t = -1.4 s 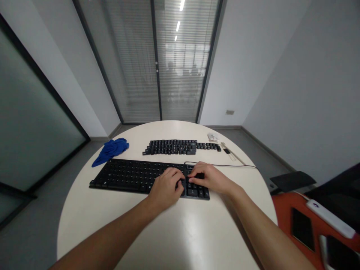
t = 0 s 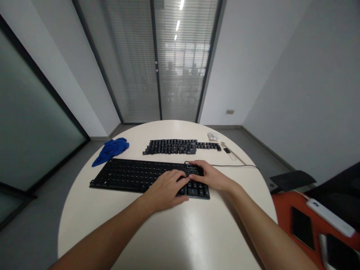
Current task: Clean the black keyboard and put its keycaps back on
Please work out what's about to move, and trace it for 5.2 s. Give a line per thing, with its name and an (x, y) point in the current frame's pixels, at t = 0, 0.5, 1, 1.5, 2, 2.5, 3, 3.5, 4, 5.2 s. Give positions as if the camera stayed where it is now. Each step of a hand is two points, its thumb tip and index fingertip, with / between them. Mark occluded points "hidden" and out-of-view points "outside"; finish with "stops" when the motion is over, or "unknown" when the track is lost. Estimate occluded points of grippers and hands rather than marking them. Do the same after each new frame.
long black keycap: (219, 149) (219, 149) (219, 149) (218, 151) (220, 153) (222, 156) (217, 155) (207, 167) (204, 171) (205, 175)
right hand: (190, 177)/(189, 163) (190, 178)/(188, 163) (214, 152)/(214, 146) (215, 155)/(217, 149) (215, 154)/(217, 150) (222, 159)/(223, 160) (215, 157)/(213, 153) (201, 172)/(202, 167) (202, 174)/(199, 172) (203, 178)/(202, 176)

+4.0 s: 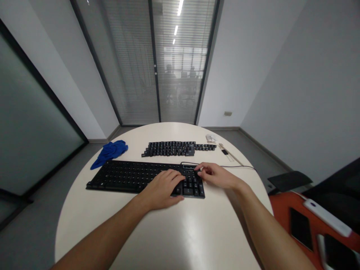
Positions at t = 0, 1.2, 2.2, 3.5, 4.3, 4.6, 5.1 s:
left hand: (182, 197)/(186, 180) (182, 197)/(186, 180) (182, 197)/(186, 180) (195, 205)/(200, 184) (198, 203)/(201, 180) (198, 202)/(200, 181) (196, 203)/(197, 181)
right hand: (197, 174)/(195, 172) (198, 178)/(198, 177) (199, 177)/(197, 176) (199, 176)/(197, 176) (198, 175)/(202, 177) (199, 172)/(202, 175) (201, 174)/(200, 172)

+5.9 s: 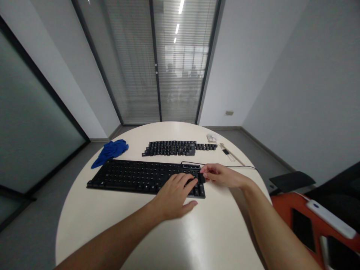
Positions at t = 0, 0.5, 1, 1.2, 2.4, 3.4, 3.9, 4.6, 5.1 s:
small black keycap: (215, 149) (215, 149) (215, 149) (215, 149) (215, 149) (215, 149) (213, 149) (199, 161) (197, 172)
right hand: (202, 175)/(201, 175) (200, 174)/(203, 179) (201, 175)/(203, 178) (204, 177)/(203, 178) (201, 178)/(199, 167) (213, 156)/(215, 148) (213, 151)/(215, 147) (200, 163)/(198, 162) (198, 175)/(197, 174)

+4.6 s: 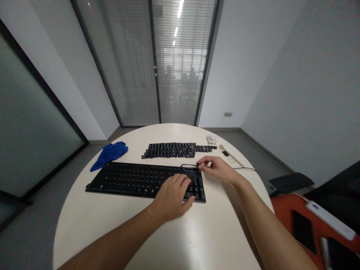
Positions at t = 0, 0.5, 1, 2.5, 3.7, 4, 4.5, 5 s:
small black keycap: (198, 164) (196, 175) (195, 176) (196, 178) stops
right hand: (199, 166)/(197, 165) (197, 178)/(196, 177) (197, 180)/(196, 179) (196, 177)/(194, 168) (196, 178)/(191, 170) (209, 155)/(207, 153) (211, 156)/(211, 147) (212, 155)/(213, 152)

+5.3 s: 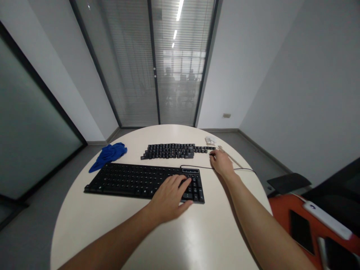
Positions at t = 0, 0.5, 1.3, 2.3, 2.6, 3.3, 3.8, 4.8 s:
small black keycap: (211, 154) (199, 160) (188, 175) (189, 178) stops
left hand: (192, 202)/(192, 181) (188, 196)/(189, 180) (186, 194)/(189, 182) (188, 198)/(190, 181) (189, 201)/(190, 182) (192, 204)/(189, 184) (191, 204)/(189, 181) (189, 197)/(188, 178)
right hand: (211, 156)/(211, 154) (200, 158)/(196, 159) (187, 175)/(186, 178) (188, 176)/(187, 171) (190, 176)/(187, 168) (189, 178)/(186, 168) (207, 156)/(207, 152) (208, 156)/(206, 154)

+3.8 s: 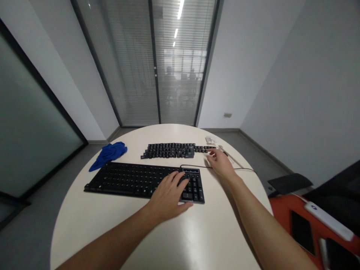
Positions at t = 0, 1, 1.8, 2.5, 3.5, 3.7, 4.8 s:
small black keycap: (206, 151) (207, 155) (184, 175) stops
left hand: (191, 203)/(188, 181) (189, 196)/(188, 178) (185, 193)/(185, 178) (182, 191)/(184, 179) (181, 191)/(184, 180) (181, 191)/(185, 179) (184, 203)/(186, 179)
right hand: (208, 156)/(207, 151) (208, 155)/(206, 153) (185, 177)/(182, 174) (185, 178)/(182, 176) (185, 180)/(184, 179) (184, 178)/(183, 179) (184, 176)/(183, 167)

